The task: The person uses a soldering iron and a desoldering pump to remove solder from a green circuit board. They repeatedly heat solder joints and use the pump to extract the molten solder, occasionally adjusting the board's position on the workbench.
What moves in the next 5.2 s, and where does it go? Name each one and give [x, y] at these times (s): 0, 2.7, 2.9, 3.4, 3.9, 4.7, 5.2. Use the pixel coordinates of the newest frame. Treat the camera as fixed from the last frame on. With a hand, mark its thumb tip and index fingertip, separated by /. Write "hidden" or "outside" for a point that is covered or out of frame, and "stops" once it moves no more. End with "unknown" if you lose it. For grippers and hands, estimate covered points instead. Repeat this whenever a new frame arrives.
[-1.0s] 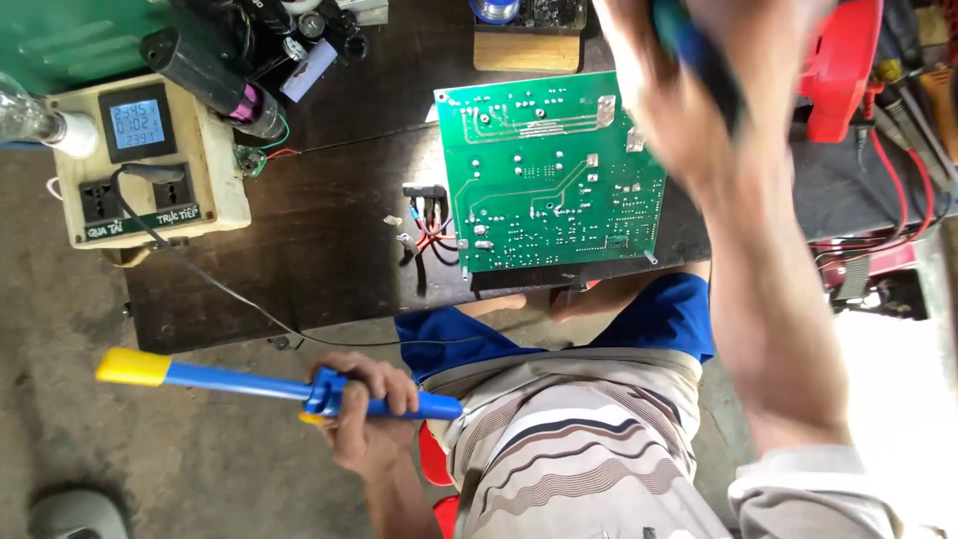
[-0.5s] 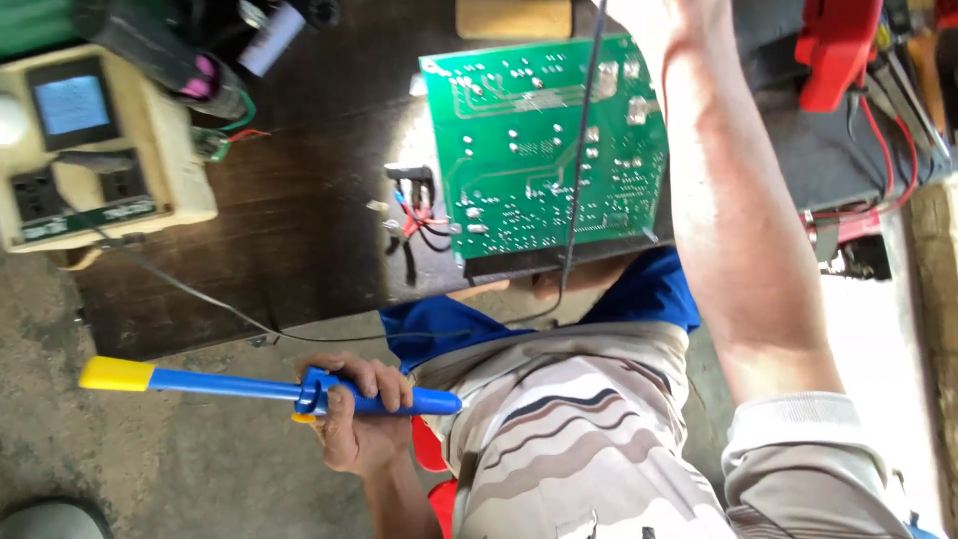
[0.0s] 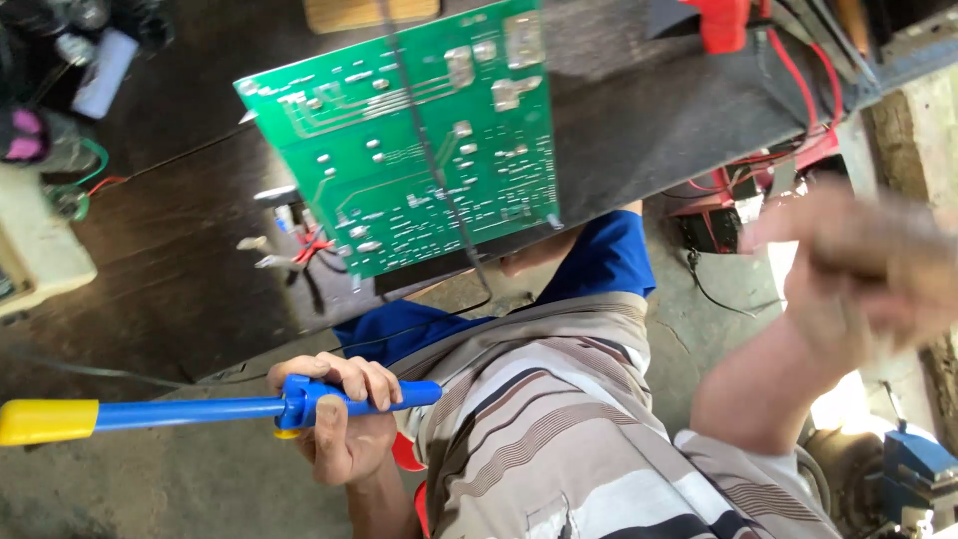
blue desoldering pump barrel: [374, 398] [500, 239] [530, 236] [573, 127] [601, 92] [556, 149] [552, 161]
blue pump plunger with yellow cap: [172, 412] [524, 63] [564, 76] outside outside [724, 14] [762, 63]
left hand: [332, 400]/[323, 377] [544, 182]/[506, 156] [586, 195]/[535, 157] [598, 159]/[559, 158] [644, 123]/[600, 150] [576, 209]/[545, 161] [528, 209]/[533, 172]
right hand: [812, 265]/[786, 236] outside/[505, 469] [802, 296]/[668, 220] outside/[665, 58] outside unknown

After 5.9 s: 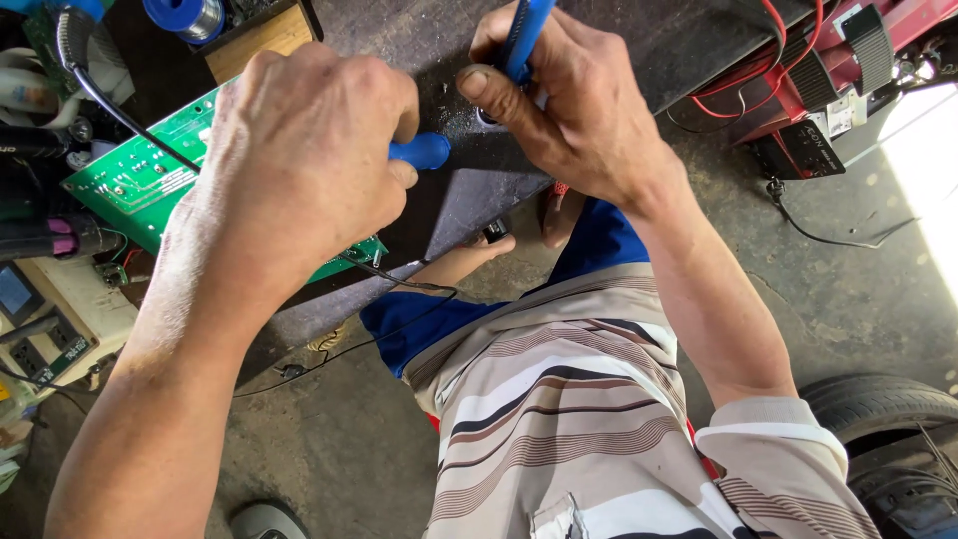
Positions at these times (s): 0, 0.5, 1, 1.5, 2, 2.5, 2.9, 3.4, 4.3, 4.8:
blue desoldering pump barrel: [407, 151] [393, 132] [349, 142] [360, 227] [443, 215] [462, 196] [449, 183] [446, 181] [439, 179] [433, 184]
blue pump plunger with yellow cap: [524, 37] [625, 89] [632, 92] [694, 138] [616, 177] [581, 194] [571, 181] [563, 173] [600, 120] [629, 92]
left hand: [391, 166]/[401, 134] [413, 131]/[384, 108] [380, 134]/[355, 118] [395, 176]/[375, 177] [487, 163]/[472, 144] [472, 138]/[477, 124] [471, 141]/[472, 99] [466, 115]/[472, 100] [463, 109]/[442, 126] [441, 118]/[425, 124]
right hand: [471, 80]/[481, 49] [508, 110]/[523, 74] [513, 116]/[515, 88] [708, 154]/[679, 119] [627, 172]/[610, 157] [539, 180]/[543, 167] [516, 167]/[516, 155] [502, 154]/[504, 144] [532, 110]/[536, 108] [578, 82]/[569, 86]

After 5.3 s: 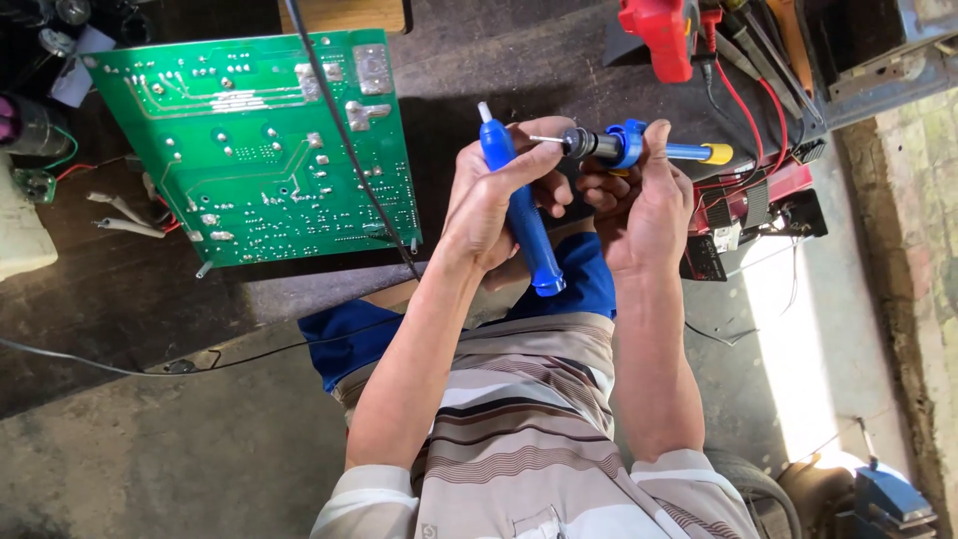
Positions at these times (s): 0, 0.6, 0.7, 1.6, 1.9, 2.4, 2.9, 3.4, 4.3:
blue desoldering pump barrel: [521, 207] [482, 182] [476, 174] [519, 112] [469, 82] [561, 127] [580, 182] [586, 189] [594, 214]
blue pump plunger with yellow cap: [644, 147] [721, 148] [726, 170] [818, 243] [814, 265] [840, 265] outside outside outside
left hand: [559, 151]/[562, 127] [502, 110]/[506, 136] [509, 106]/[502, 138] [495, 19]/[500, 18] outside/[493, 3] [581, 86]/[573, 31] [605, 194]/[626, 170] [630, 199]/[649, 165] [656, 203]/[677, 186]
right hand: [665, 127]/[611, 155] [698, 140]/[677, 138] [692, 152]/[679, 151] [803, 227]/[770, 222] [767, 244]/[745, 241] [826, 246]/[788, 239] outside outside/[912, 194] outside/[929, 115]

